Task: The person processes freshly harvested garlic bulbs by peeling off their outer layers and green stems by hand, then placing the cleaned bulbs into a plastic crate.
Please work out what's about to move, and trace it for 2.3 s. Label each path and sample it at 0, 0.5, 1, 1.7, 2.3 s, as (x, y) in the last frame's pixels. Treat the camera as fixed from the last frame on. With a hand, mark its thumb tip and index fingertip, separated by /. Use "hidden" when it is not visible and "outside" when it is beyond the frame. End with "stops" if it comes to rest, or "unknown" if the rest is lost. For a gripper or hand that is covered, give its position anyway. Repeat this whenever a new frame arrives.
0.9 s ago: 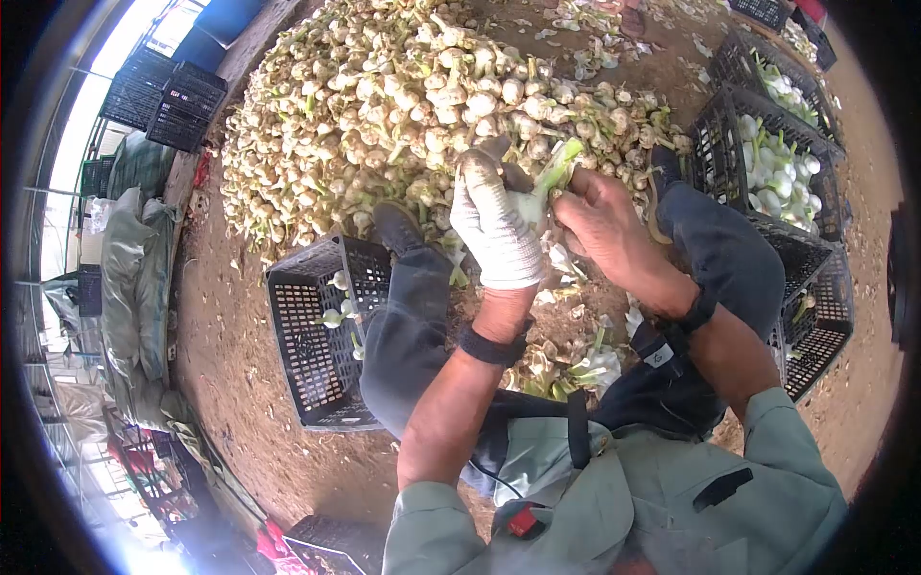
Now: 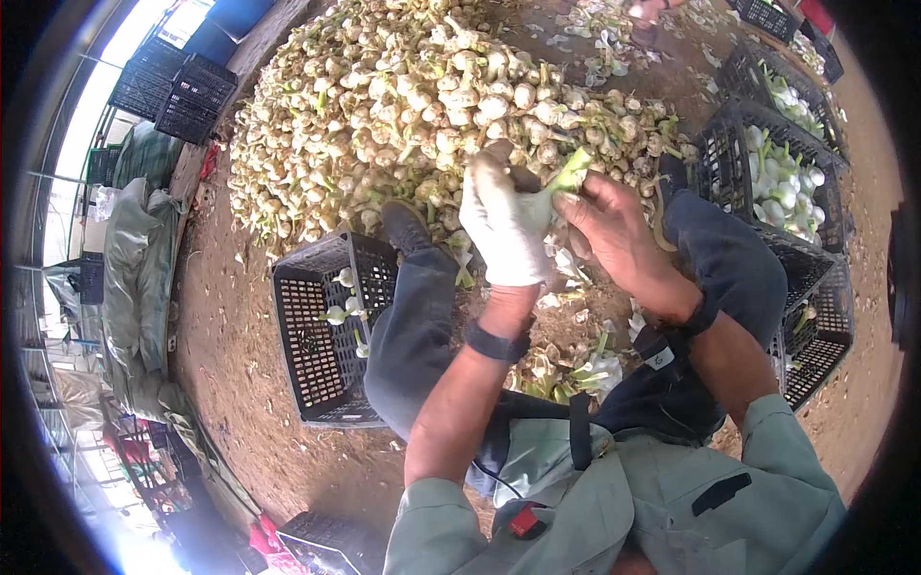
left hand: (466, 155)/(506, 149) (489, 155)/(523, 158) (490, 146)/(549, 167) (493, 152)/(535, 163) (470, 153)/(495, 143)
right hand: (560, 197)/(556, 204) (564, 210)/(565, 209) (568, 203)/(558, 204) (566, 210)/(561, 211) (562, 193)/(556, 182)

